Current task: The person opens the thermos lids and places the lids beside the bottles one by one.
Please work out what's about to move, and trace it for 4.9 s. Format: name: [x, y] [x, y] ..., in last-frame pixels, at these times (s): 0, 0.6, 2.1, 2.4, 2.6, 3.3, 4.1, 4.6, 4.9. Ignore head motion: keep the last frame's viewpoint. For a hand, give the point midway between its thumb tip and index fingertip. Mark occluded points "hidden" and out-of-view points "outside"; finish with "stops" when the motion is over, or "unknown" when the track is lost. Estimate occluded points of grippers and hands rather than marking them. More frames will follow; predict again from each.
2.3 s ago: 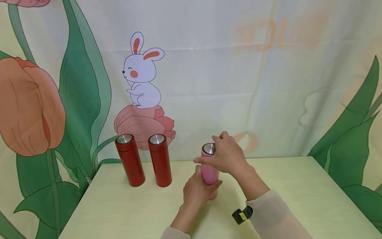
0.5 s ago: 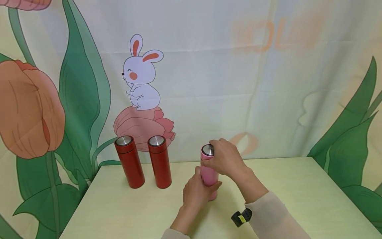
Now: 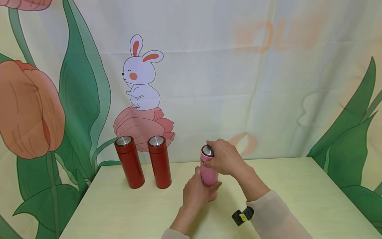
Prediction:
pink thermos lid: [208, 153] [208, 153] [208, 150] [209, 148] [210, 148] [217, 145] [224, 148] [226, 150] [227, 152]
right hand: [200, 150] [201, 149] [201, 145] [202, 143] [203, 143] [206, 142] [210, 143] [213, 146] [214, 147]

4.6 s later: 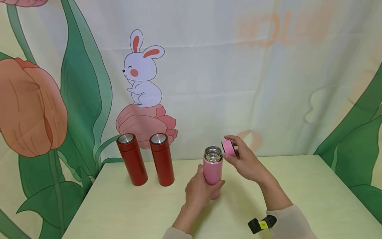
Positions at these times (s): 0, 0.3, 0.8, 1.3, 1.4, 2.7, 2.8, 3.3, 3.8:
pink thermos lid: [229, 148] [231, 151] [233, 156] [235, 163] [235, 164] [233, 172] stops
right hand: [216, 144] [217, 145] [220, 150] [222, 156] [222, 157] [221, 166] stops

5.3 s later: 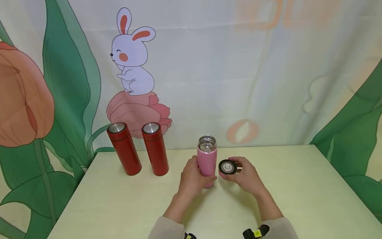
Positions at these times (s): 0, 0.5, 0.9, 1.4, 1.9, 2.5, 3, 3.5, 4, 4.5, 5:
pink thermos bottle: [207, 164] [204, 160] [202, 155] [200, 148] [201, 144] stops
pink thermos lid: [227, 168] [229, 165] [227, 161] [225, 157] [223, 155] stops
left hand: [203, 163] [201, 159] [199, 153] [196, 146] [197, 142] [197, 141] [197, 141] [196, 143] [190, 151] [185, 159] [174, 163]
right hand: [218, 162] [219, 158] [217, 154] [216, 151] [214, 149] [214, 148] [213, 148] [217, 151] [218, 155] [213, 160] [197, 159]

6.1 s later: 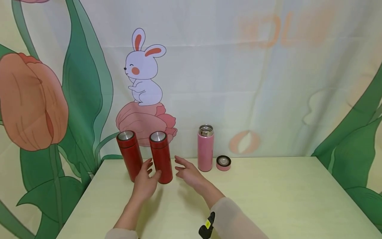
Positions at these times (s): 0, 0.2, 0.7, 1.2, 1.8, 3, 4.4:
red thermos bottle: [162, 158] [162, 158] [161, 159] [161, 159] [162, 163] [179, 171] [207, 184]
left hand: [156, 159] [158, 158] [160, 156] [161, 156] [161, 160] [176, 167] [201, 179]
right hand: [174, 160] [172, 160] [169, 161] [169, 160] [170, 162] [182, 170] [206, 183]

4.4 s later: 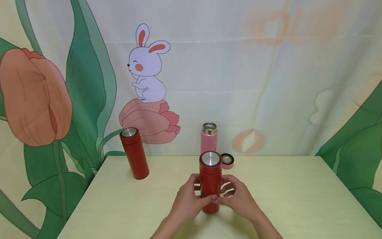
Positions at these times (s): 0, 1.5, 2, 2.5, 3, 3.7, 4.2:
left hand: [204, 177] [209, 184] stops

